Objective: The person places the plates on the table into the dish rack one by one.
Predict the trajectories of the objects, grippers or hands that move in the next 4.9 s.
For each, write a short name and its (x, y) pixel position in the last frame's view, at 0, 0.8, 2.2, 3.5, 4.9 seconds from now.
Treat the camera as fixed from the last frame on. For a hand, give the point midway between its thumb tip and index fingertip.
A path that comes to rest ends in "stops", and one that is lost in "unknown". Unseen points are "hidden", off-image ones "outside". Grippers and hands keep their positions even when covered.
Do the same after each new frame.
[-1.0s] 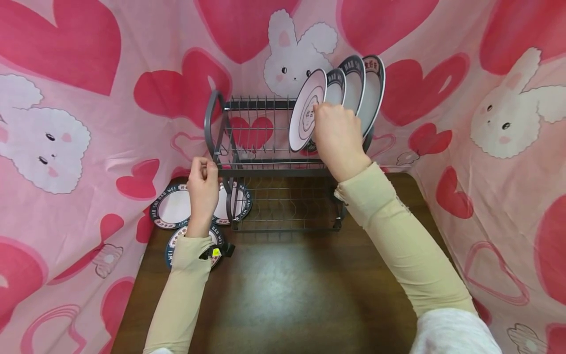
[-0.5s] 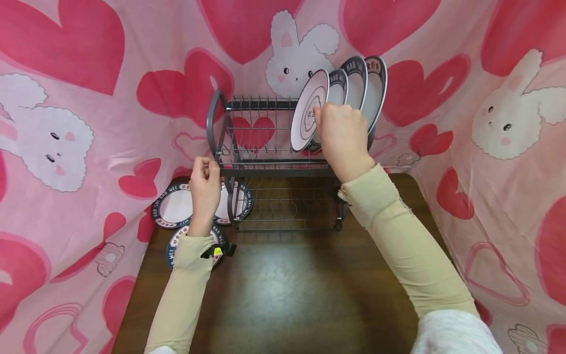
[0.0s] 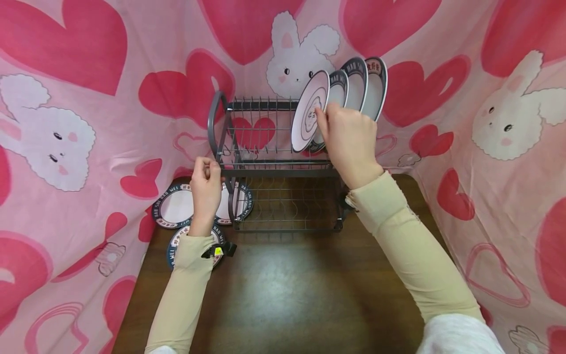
left hand: (213, 164) (213, 165) (211, 166) (163, 253) (162, 265)
right hand: (326, 116) (381, 151) (373, 165) stops

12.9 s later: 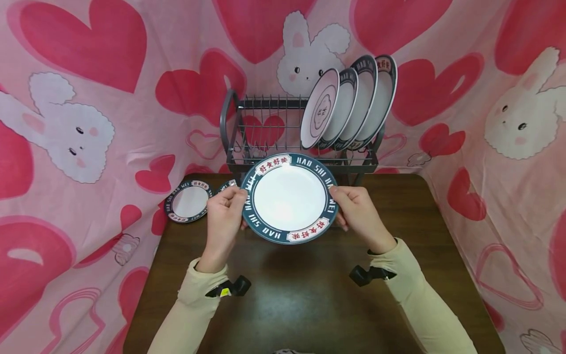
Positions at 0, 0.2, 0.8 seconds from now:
white plate with lettered blue rim: (290, 198) (291, 196) (304, 166)
left hand: (244, 193) (246, 190) (229, 169)
right hand: (330, 199) (333, 196) (348, 169)

